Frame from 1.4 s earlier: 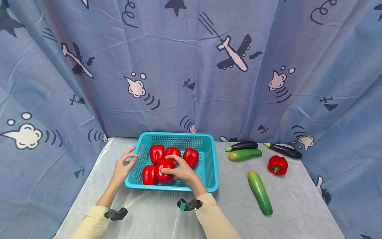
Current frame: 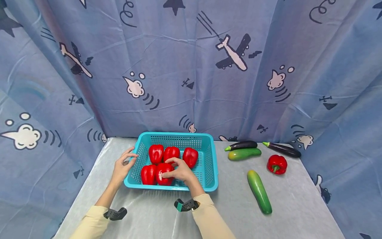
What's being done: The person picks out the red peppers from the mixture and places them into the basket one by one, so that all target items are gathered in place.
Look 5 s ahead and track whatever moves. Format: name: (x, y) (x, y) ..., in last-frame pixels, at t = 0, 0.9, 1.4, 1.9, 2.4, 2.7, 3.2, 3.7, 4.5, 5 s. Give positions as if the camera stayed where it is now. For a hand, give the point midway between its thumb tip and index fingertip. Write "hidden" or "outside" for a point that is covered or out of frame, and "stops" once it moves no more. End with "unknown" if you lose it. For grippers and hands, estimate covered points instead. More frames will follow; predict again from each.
right hand: (170, 168) (173, 170) (173, 167) (177, 160) (189, 158) (203, 153) (223, 151) (244, 153) (281, 154) (292, 153)

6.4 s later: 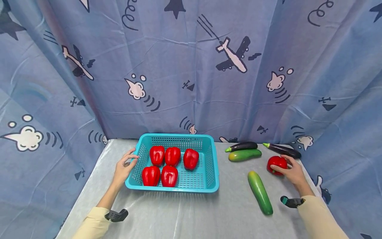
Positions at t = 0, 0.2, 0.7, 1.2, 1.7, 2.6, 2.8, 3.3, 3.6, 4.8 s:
red bell pepper with green stem: (277, 165) (277, 166) (277, 161) (272, 159) (260, 158) (239, 158) (234, 157) (220, 155) (214, 156) (200, 160)
right hand: (283, 159) (284, 160) (284, 155) (278, 152) (266, 152) (244, 153) (240, 151) (225, 149) (219, 149) (204, 155)

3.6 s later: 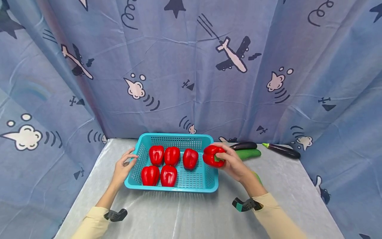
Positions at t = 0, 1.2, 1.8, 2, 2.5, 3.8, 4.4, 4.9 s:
red bell pepper with green stem: (214, 156) (200, 160) (193, 165) (193, 164) (190, 164) (185, 169) (186, 171) (186, 173)
right hand: (219, 149) (204, 155) (198, 158) (198, 153) (194, 159) (188, 166) (189, 168) (190, 170)

